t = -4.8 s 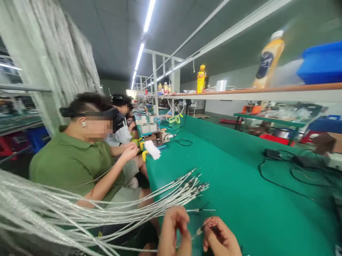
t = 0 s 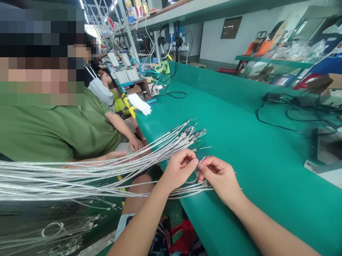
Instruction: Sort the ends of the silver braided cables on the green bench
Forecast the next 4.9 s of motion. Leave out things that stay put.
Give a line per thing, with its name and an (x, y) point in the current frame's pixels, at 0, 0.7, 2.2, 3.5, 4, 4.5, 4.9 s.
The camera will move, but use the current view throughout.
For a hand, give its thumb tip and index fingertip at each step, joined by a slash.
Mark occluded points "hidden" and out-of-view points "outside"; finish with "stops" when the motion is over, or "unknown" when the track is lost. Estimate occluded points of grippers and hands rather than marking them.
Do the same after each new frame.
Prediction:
left hand: (198, 160)/(195, 162) (202, 167)/(201, 169) (198, 165)/(196, 169) (197, 164)/(198, 167) stops

